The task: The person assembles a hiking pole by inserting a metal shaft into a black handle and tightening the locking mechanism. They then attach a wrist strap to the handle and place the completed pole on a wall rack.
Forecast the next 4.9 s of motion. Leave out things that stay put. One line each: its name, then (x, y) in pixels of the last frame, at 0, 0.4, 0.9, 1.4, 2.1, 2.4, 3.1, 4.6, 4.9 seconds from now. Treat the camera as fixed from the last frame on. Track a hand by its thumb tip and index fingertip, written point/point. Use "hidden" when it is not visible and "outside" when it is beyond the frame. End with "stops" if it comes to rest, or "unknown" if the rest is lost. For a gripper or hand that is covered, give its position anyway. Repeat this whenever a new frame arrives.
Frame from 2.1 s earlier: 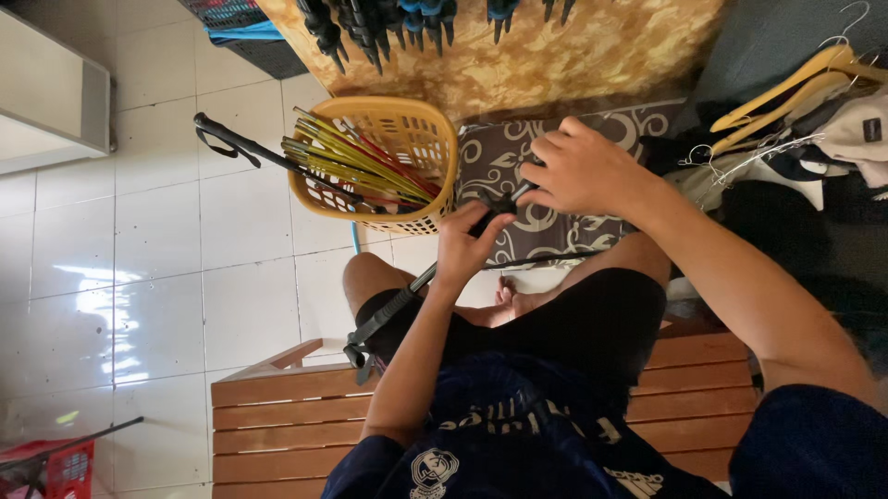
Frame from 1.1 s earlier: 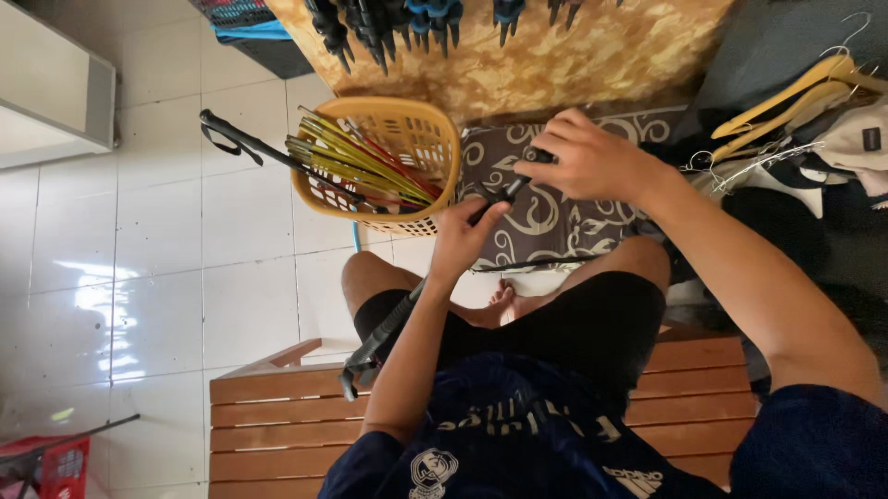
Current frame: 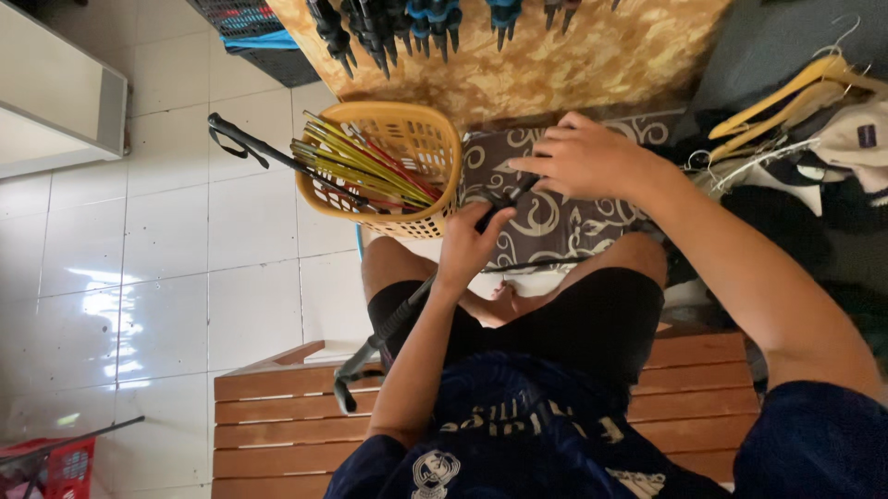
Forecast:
black telescopic trekking pole: (465, 244) (472, 242) (483, 238) (484, 235) (478, 234) (486, 212) (480, 202) (486, 201) (489, 201)
left hand: (514, 212)/(494, 227) (522, 211)/(510, 225) (531, 213)/(518, 227) (536, 204)/(519, 216) (526, 204)/(515, 219) (526, 184)/(523, 206) (519, 161)/(522, 184) (520, 171)/(525, 183) (527, 175)/(516, 160)
right hand: (534, 187)/(516, 167) (543, 191)/(536, 182) (546, 194)/(537, 182) (543, 191)/(531, 179) (534, 188)/(531, 183) (555, 175)/(559, 154) (525, 173)/(527, 169) (545, 168)/(538, 182) (536, 178)/(537, 162)

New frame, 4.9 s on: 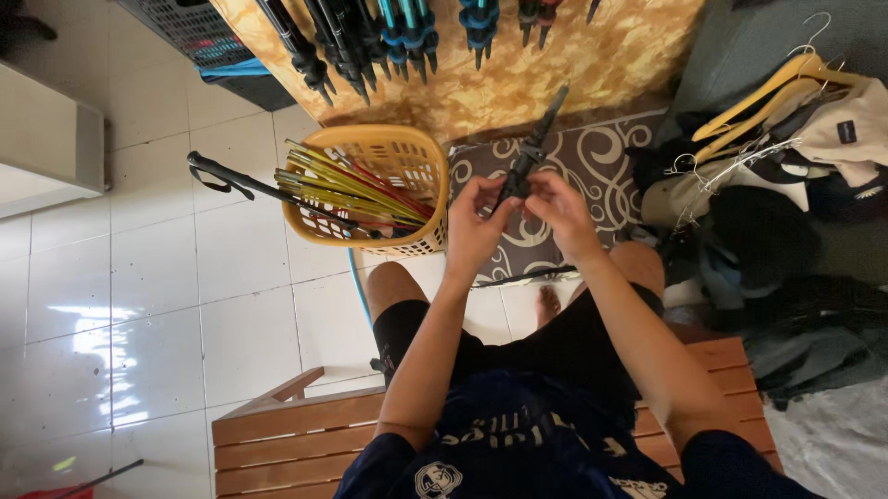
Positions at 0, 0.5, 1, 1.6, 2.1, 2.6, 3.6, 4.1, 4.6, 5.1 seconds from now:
black telescopic trekking pole: (481, 226) (497, 237) (510, 237) (557, 229) (583, 228) (581, 226) (587, 226) (597, 226) (604, 227) (610, 231)
left hand: (518, 199)/(506, 184) (532, 207)/(519, 192) (543, 212)/(538, 179) (603, 207)/(609, 167) (634, 208)/(647, 165) (629, 210)/(641, 168) (626, 212)/(639, 172) (637, 214)/(652, 174) (646, 211)/(663, 170) (652, 220)/(674, 179)
right hand: (527, 200)/(526, 183) (536, 199)/(533, 182) (561, 200)/(547, 177) (610, 194)/(608, 179) (631, 198)/(633, 186) (625, 195)/(629, 185) (634, 194)/(636, 186) (642, 196)/(643, 187) (648, 197)/(650, 189) (642, 191)/(648, 191)

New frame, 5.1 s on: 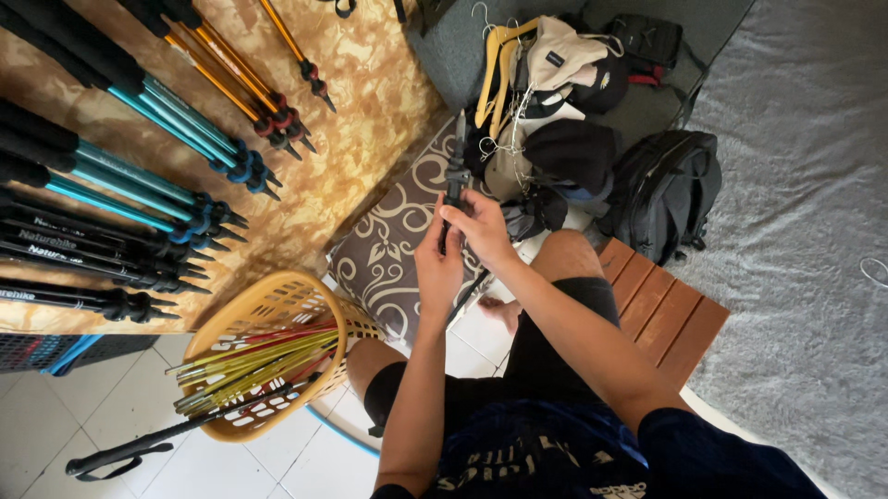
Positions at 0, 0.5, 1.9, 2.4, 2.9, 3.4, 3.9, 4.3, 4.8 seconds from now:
black telescopic trekking pole: (440, 255) (440, 258) (409, 266) (393, 275) (409, 279) stops
left hand: (455, 229)/(442, 193) (454, 233)/(442, 202) (417, 234)/(422, 225) (403, 240)/(407, 233) (404, 236)/(420, 242) (402, 235)/(417, 238) (408, 240)/(410, 234) stops
right hand: (440, 209)/(445, 206) (438, 210)/(443, 206) (431, 224)/(428, 214) (419, 235)/(417, 230) (423, 235)/(426, 233) (423, 237)/(422, 233) (427, 235)/(426, 232) stops

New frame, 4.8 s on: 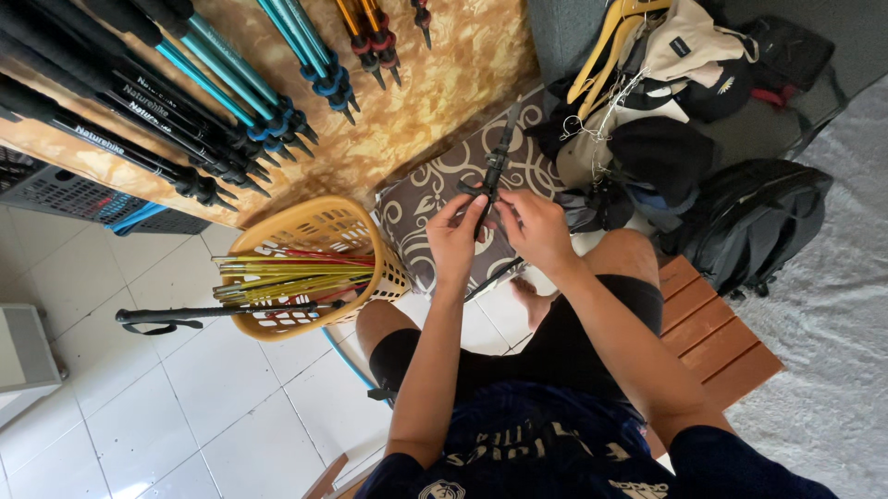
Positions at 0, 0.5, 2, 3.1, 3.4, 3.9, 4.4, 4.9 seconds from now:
black telescopic trekking pole: (469, 236) (468, 236) (469, 237) (463, 247) (464, 250) (465, 257) (477, 259) (459, 245)
left hand: (482, 199)/(481, 191) (485, 207)/(479, 193) (489, 215)/(482, 199) (472, 224)/(480, 213) (483, 229)/(474, 205) (485, 232)/(475, 208) (505, 241)/(488, 221) (478, 227)/(472, 210)
right hand: (499, 204)/(499, 196) (491, 206)/(495, 183) (495, 206)/(498, 188) (487, 227)/(490, 217) (493, 226)/(494, 219) (497, 228)/(496, 225) (506, 207)/(510, 189) (474, 197)/(482, 191)

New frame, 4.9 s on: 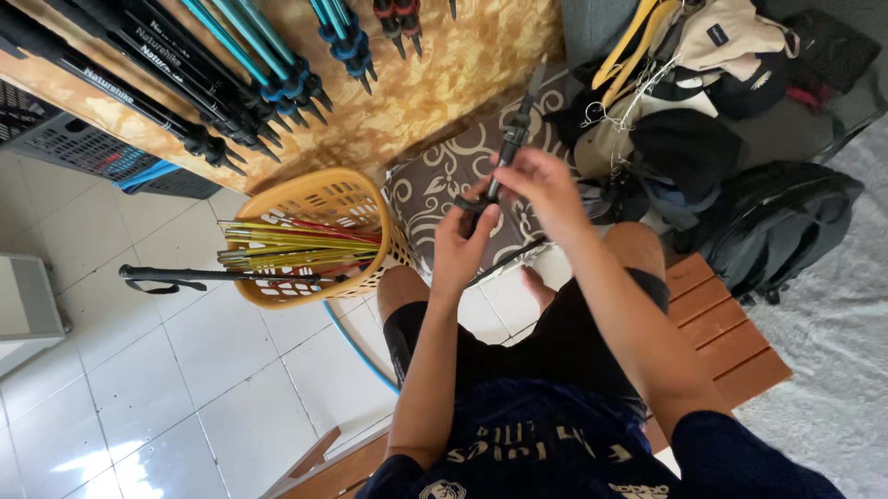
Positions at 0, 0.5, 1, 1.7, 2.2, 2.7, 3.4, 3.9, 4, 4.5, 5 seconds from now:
black telescopic trekking pole: (473, 222) (477, 229) (471, 228) (473, 221) (493, 222) (483, 217) (484, 220) (484, 219) (481, 214) stops
left hand: (494, 204)/(489, 186) (499, 226)/(483, 206) (496, 216)/(476, 194) (494, 212)/(479, 190) (499, 219)/(490, 185) (500, 213)/(484, 182) (499, 214)/(483, 187) (499, 217)/(486, 190) (494, 213)/(494, 203) (480, 208)/(487, 191) (488, 210)/(487, 193)
right hand: (492, 172)/(501, 167) (520, 129)/(514, 126) (485, 174)/(483, 194) (590, 144)/(514, 161) (515, 160)/(511, 173) (524, 150)/(532, 160) (533, 162)/(496, 150) (533, 151)/(553, 159) (534, 148)/(575, 163) (520, 177)/(504, 153) (507, 147)/(490, 153)

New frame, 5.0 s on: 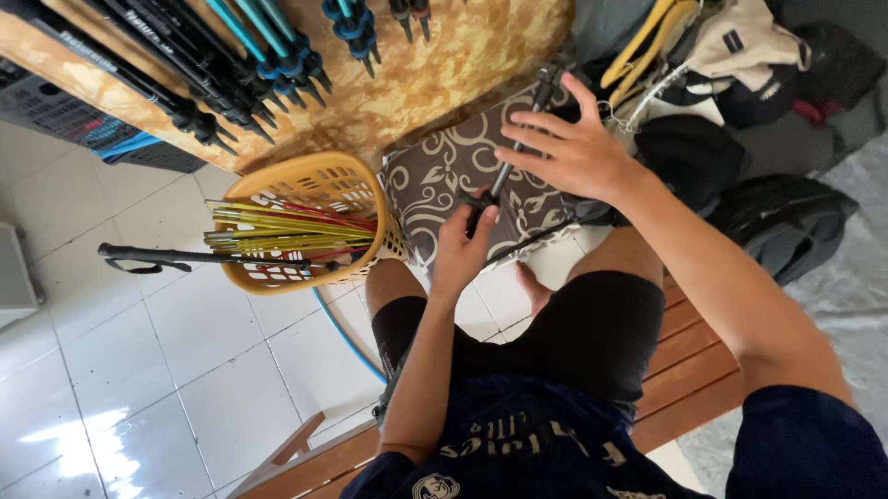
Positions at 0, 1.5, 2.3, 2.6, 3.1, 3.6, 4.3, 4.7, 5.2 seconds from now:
left hand: (492, 209)/(491, 191) (494, 224)/(489, 239) (492, 222)/(486, 236) (504, 216)/(494, 234) (499, 217)/(494, 233) (499, 216)/(491, 231) (491, 218)/(485, 226) (488, 216)/(481, 235) (494, 218)/(481, 239)
right hand: (517, 145)/(499, 151) (517, 188)/(506, 174) (517, 189)/(513, 171) (512, 190)/(510, 170) (516, 194)/(501, 175) (504, 197)/(505, 178) (494, 201)/(491, 179) (492, 201)/(493, 181) (507, 188)/(500, 163)

